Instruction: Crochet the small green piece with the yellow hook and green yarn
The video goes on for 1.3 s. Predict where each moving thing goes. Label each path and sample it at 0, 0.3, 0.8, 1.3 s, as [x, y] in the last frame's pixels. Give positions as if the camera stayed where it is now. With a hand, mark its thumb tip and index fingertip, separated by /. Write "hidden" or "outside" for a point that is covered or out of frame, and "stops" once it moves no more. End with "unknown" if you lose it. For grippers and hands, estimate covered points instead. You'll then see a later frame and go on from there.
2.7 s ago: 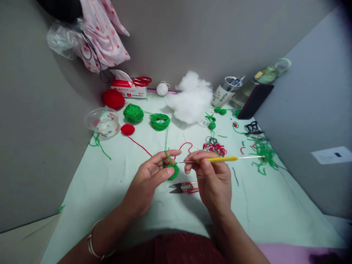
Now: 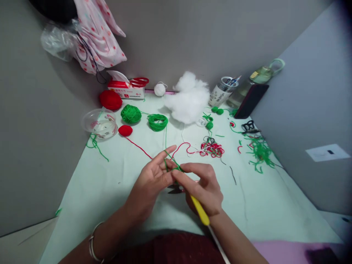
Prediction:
yellow crochet hook: [201, 213] [217, 183] [205, 203] [215, 169]
small green crochet piece: [176, 175] [175, 176] [171, 169] [174, 175]
left hand: [181, 167]/[175, 145] [180, 171]/[172, 143] [177, 167]/[167, 141] [177, 168]/[179, 148]
right hand: [177, 179]/[171, 174] [185, 172]/[176, 169] [180, 175]/[171, 172] [187, 163]/[180, 164]

